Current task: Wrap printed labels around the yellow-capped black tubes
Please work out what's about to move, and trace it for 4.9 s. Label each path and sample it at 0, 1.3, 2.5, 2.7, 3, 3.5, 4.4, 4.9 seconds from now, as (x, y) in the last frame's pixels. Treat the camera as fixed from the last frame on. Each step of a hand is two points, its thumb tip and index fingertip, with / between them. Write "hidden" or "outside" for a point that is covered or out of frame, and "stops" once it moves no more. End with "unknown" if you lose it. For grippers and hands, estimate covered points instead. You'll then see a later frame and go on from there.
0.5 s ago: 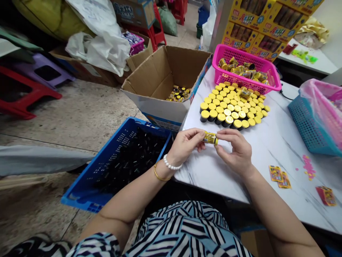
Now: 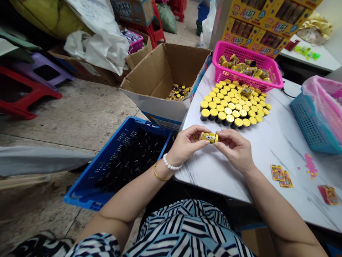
yellow-capped black tube with printed label: (209, 137) (210, 141) (208, 145) (208, 144) (211, 140) (216, 140) (221, 134) (223, 134)
left hand: (211, 142)/(210, 133) (213, 138)/(209, 146) (209, 135)/(209, 148) (210, 134)/(210, 148) (212, 136)/(211, 141) (220, 138)/(213, 127) (216, 146)/(216, 136) (218, 144)/(216, 140)
right hand: (216, 144)/(217, 133) (216, 149)/(216, 144) (212, 153)/(209, 148) (216, 151)/(213, 152) (210, 149)/(219, 138) (220, 150)/(220, 136) (227, 144)/(228, 137) (231, 138)/(232, 134)

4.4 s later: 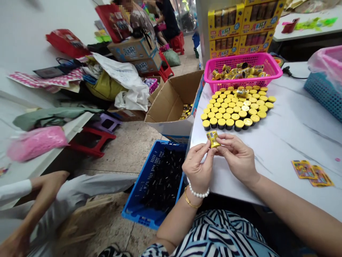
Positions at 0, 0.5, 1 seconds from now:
yellow-capped black tube with printed label: (213, 139) (216, 139) (214, 146)
left hand: (214, 151)/(211, 142) (213, 149)/(211, 146) (211, 142)/(216, 144)
right hand: (219, 147)/(218, 141) (222, 141)/(224, 137) (216, 143)/(218, 139)

